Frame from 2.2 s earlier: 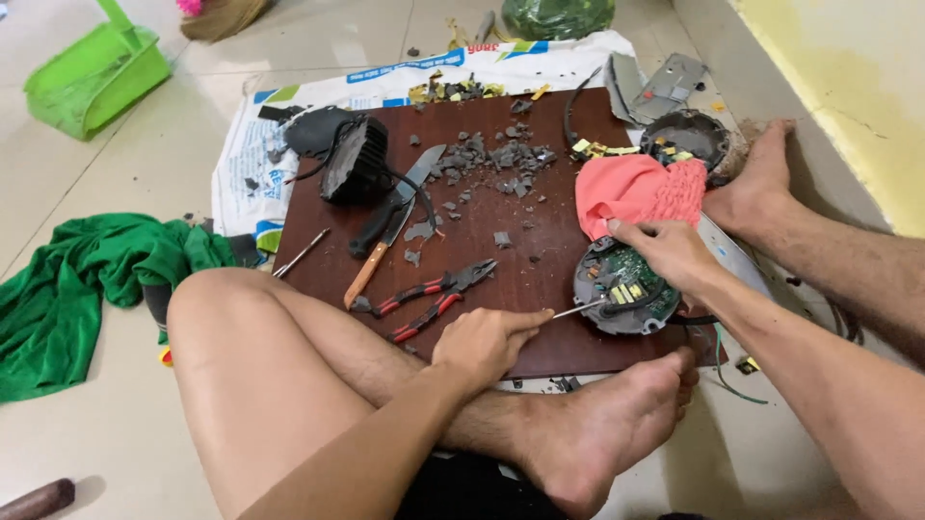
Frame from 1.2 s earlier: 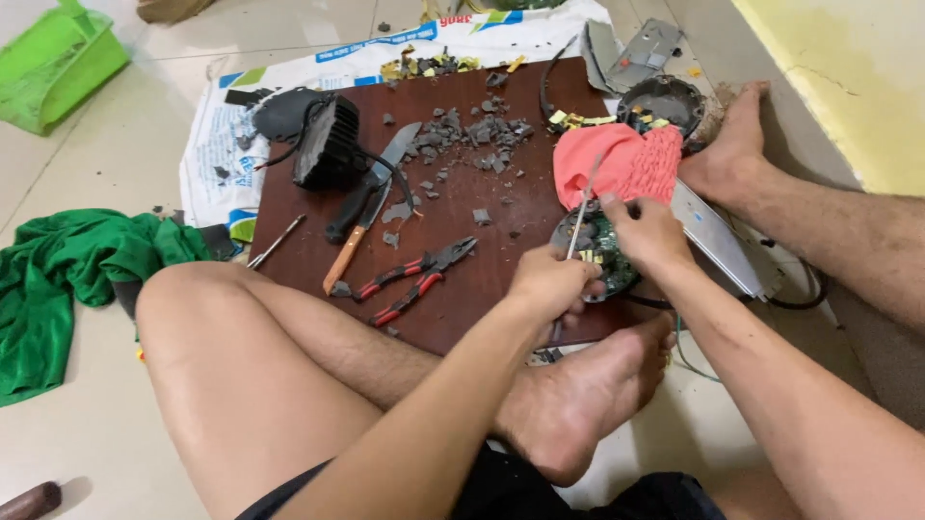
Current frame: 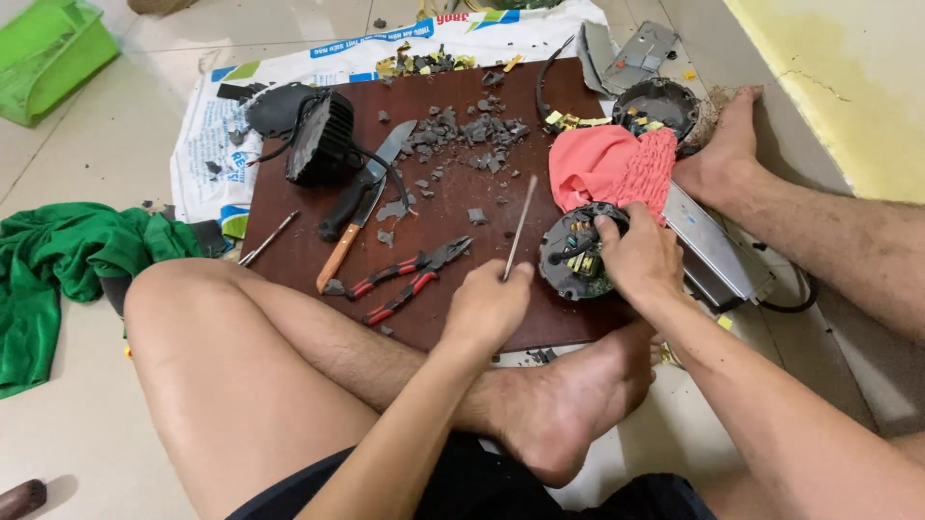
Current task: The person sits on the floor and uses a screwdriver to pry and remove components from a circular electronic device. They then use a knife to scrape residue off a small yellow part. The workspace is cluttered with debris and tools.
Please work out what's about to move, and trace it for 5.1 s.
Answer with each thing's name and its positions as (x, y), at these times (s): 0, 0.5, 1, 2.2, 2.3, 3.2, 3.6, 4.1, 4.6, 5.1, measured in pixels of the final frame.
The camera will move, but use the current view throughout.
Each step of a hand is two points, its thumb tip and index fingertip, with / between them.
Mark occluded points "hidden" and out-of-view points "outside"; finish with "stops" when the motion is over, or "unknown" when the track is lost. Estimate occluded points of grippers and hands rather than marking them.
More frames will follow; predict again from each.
blue-handled flathead screwdriver: (509, 266) (502, 311) (537, 301) (532, 305) (532, 305) hidden hidden (495, 283) (503, 274) (511, 267)
round black housing with green circuit board: (585, 253) (581, 251) (585, 264) (586, 262) (593, 265) (585, 263) (589, 275) (583, 267) (592, 259) (585, 265)
left hand: (526, 270)/(519, 280) (489, 327)/(505, 323) (502, 318)/(513, 328) (510, 306)/(514, 304) (504, 323)/(520, 315) (516, 283)/(520, 291) (514, 284)/(515, 284) (475, 289)/(490, 285) (552, 273)/(542, 278) (492, 263)/(455, 272)
right hand: (602, 218)/(622, 214) (591, 212)/(588, 207) (582, 209)/(587, 221) (585, 205)/(597, 228) (593, 207)/(606, 227) (574, 212)/(585, 222) (574, 220)/(586, 230) (583, 206)/(583, 225) (573, 204)/(582, 221) (585, 203)/(587, 219)

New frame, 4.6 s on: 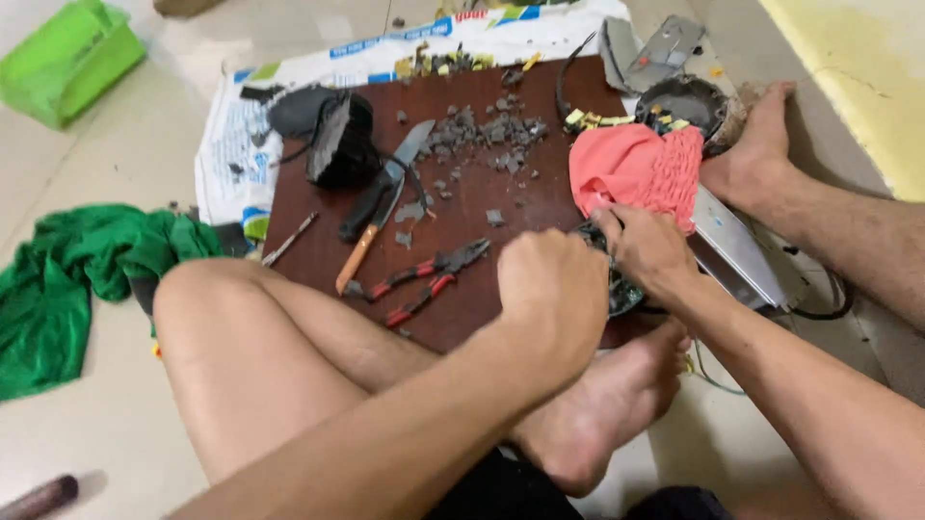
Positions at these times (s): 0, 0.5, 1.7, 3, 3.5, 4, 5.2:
blue-handled flathead screwdriver: (525, 289) (532, 282) (532, 317) (498, 305) (523, 293) hidden (555, 293)
round black housing with green circuit board: (613, 274) (606, 281) (599, 282) (609, 289) (601, 287) (609, 295) (622, 282)
left hand: (574, 288)/(564, 293) (514, 277)/(477, 286) (510, 324)/(494, 331) (481, 308)/(476, 318) (476, 308)/(481, 309) (515, 309)/(520, 317) (520, 313)/(513, 317)
right hand: (594, 220)/(602, 237) (606, 220)/(608, 235) (596, 220)/(626, 240) (605, 229)/(619, 257) (579, 232)/(601, 243) (582, 239)/(605, 246) (599, 228)/(621, 246)

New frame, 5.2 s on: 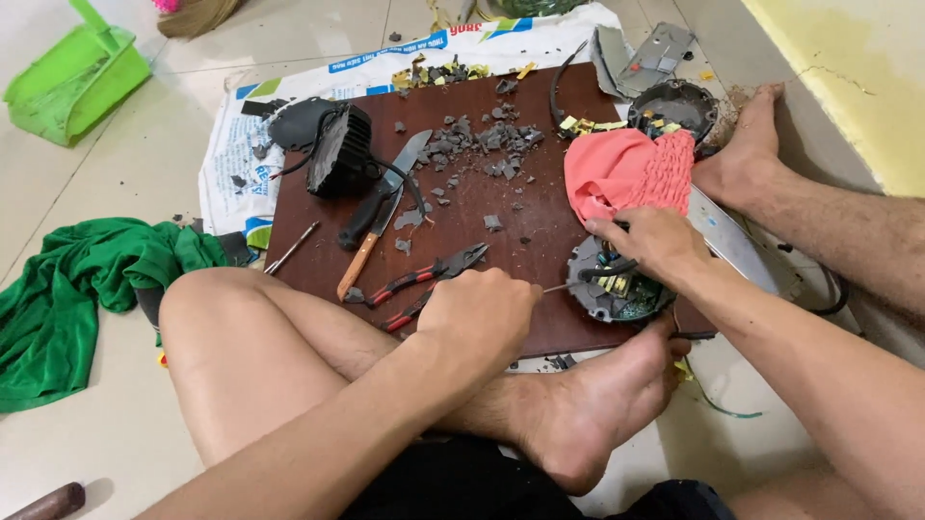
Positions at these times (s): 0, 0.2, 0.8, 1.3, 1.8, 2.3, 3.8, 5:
blue-handled flathead screwdriver: (548, 290) (554, 294) (544, 303) (536, 312) (543, 312) (550, 311) (551, 301) (547, 310)
round black housing with green circuit board: (617, 277) (616, 280) (615, 283) (616, 283) (613, 282) (611, 281) (617, 296) (613, 289)
left hand: (513, 311)/(507, 315) (511, 315)/(510, 321) (532, 320)/(536, 328) (514, 314)/(541, 321) (530, 334)/(540, 337) (523, 330)/(546, 323) (530, 298)/(538, 299) (532, 327)/(531, 316)
right hand: (593, 223)/(616, 241) (590, 225)/(609, 237) (588, 224)/(607, 234) (589, 224)/(608, 239) (587, 225)/(605, 237) (592, 226)/(615, 248) (588, 235)/(609, 252) (598, 238)/(616, 265)

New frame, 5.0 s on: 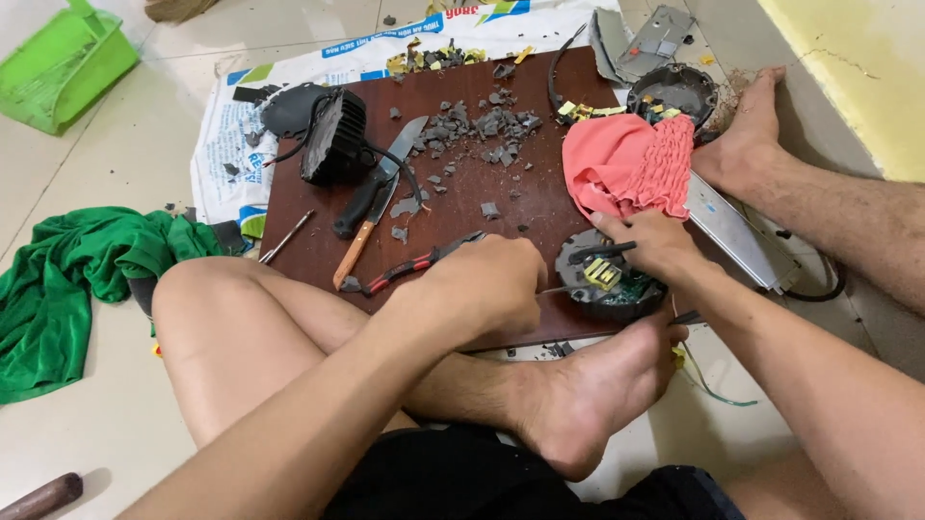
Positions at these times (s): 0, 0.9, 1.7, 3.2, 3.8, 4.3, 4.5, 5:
blue-handled flathead screwdriver: (543, 292) (513, 330) (448, 281) (510, 308) stops
round black housing with green circuit board: (608, 273) (608, 273) (617, 254) (610, 249) (612, 250) (604, 244) (602, 244) (583, 230)
left hand: (528, 309)/(528, 299) (506, 338)/(526, 337) (456, 297)/(455, 289) (584, 297)/(578, 286) (639, 288)/(594, 287) (605, 282)/(591, 297) (603, 272)/(581, 283) (593, 263)/(576, 280)
right hand: (594, 222)/(612, 250) (593, 217)/(616, 237) (641, 199)/(651, 226) (606, 223)/(643, 214) (622, 236)/(621, 230) (593, 234)/(630, 223) (599, 231)/(625, 225) (593, 233)/(613, 219)

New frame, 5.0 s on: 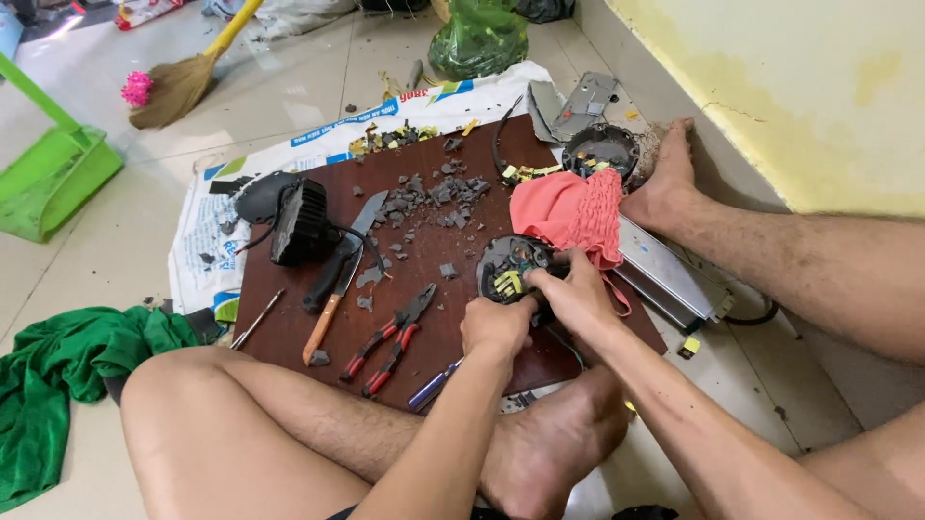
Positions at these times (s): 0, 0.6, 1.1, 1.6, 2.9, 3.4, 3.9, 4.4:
blue-handled flathead screwdriver: (452, 368) (452, 368) (452, 368) (422, 320) (421, 306) (416, 321) (412, 335) (408, 347)
round black housing with green circuit board: (517, 274) (514, 278) (540, 269) (572, 271) (519, 286) (527, 284) (516, 304) (514, 305)
left hand: (527, 305)/(516, 322) (509, 303)/(500, 309) (405, 263)/(399, 273) (428, 335)/(416, 337) (419, 304)/(430, 313) (468, 310)/(470, 322) (462, 359)/(471, 366) (421, 352)/(435, 350)
right hand: (525, 277)/(547, 261) (523, 263)/(544, 257) (551, 247)/(571, 250) (596, 238)/(603, 245) (609, 102)/(575, 125) (583, 136)/(566, 154) (561, 181)/(557, 192) (510, 254)/(515, 258)

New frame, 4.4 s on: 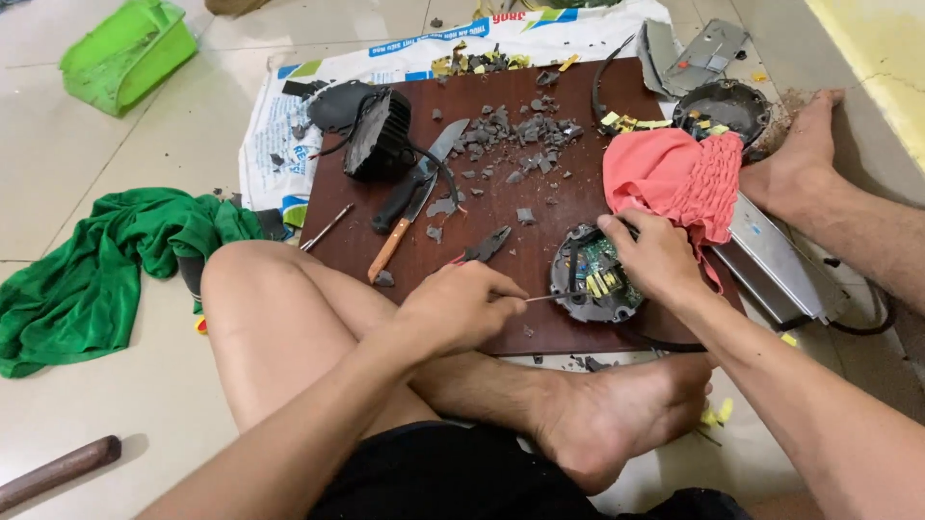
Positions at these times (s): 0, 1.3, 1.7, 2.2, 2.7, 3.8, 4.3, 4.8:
blue-handled flathead screwdriver: (530, 299) (503, 302) (517, 289) (537, 272) (526, 265) hidden (535, 257) (523, 257)
round black housing with green circuit board: (597, 273) (607, 270) (615, 279) (612, 274) (616, 270) (615, 272) (610, 270) (611, 259)
left hand: (512, 306)/(522, 307) (499, 311)/(510, 302) (534, 313)/(530, 313) (522, 276)/(477, 290) (514, 265)/(486, 282) (555, 260)/(535, 264) (536, 254)/(480, 262) (523, 273)/(486, 286)
right hand: (604, 219)/(605, 224) (615, 218)/(619, 219) (614, 217)/(623, 224) (626, 219)/(633, 235) (625, 219)/(629, 242) (625, 220)/(639, 228) (625, 216)/(633, 232) (640, 217)/(649, 226)

